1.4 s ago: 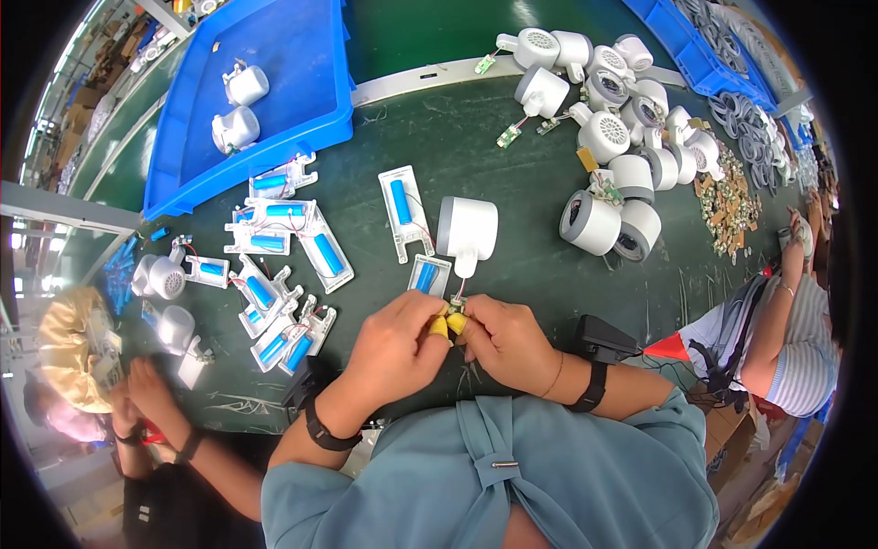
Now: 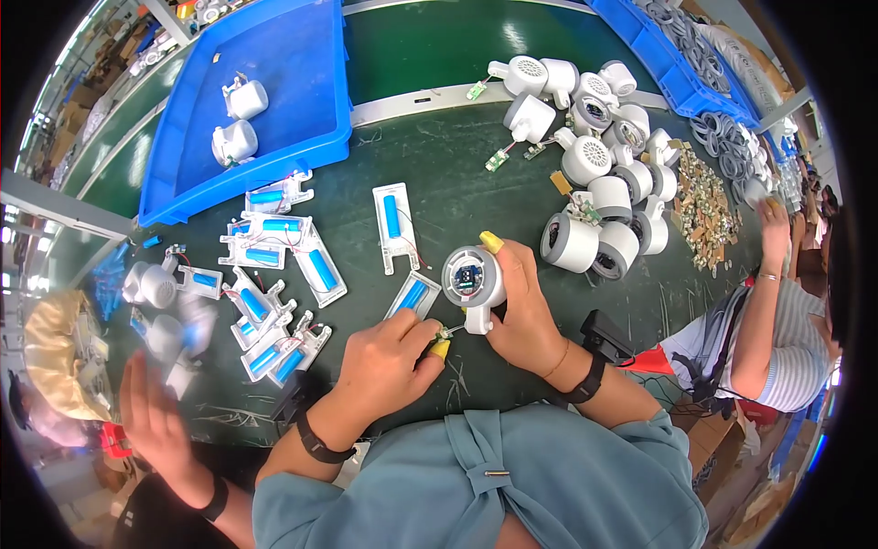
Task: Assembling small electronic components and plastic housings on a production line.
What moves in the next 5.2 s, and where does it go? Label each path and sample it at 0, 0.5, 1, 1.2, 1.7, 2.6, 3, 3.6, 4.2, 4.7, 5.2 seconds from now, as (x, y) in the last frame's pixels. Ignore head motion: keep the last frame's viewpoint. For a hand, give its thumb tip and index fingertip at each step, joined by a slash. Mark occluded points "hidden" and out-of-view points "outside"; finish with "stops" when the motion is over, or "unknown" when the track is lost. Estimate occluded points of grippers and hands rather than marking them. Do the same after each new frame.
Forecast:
white fan housing with wired circuit board: (472, 279) (427, 348) (166, 321) (167, 325) (167, 325) (167, 325) (167, 325) hidden hidden hidden hidden
white handle shell with blue battery: (412, 299) (383, 423) (186, 354) (190, 361) (190, 361) (190, 361) (190, 361) hidden hidden hidden hidden
white fan housing with wired circuit board: (569, 242) (569, 242) (569, 242) (569, 242) (569, 242) (480, 242) (475, 246) (453, 240) (427, 218) (437, 216) (421, 212)
white handle shell with blue battery: (394, 224) (394, 224) (394, 224) (394, 224) (376, 273) (403, 300) (395, 296) (406, 302) hidden hidden hidden
left hand: (432, 355)/(434, 332) (387, 394)/(390, 374) (162, 331)/(152, 317) (335, 304)/(346, 275) (415, 309)/(422, 295) (439, 333)/(454, 320) (434, 331)/(446, 319) (435, 324)/(445, 313) (412, 291)/(417, 271) (446, 295)/(434, 276) (454, 311)/(431, 286)
right hand: (484, 308)/(488, 239) (469, 353)/(468, 270) (468, 334)/(448, 292) (469, 330)/(450, 298) (582, 225)/(588, 195) (496, 315)/(476, 310) (473, 327)/(456, 335) (450, 320)/(445, 329) (431, 295)/(427, 294) (426, 288)/(421, 295) (411, 301)/(408, 294)

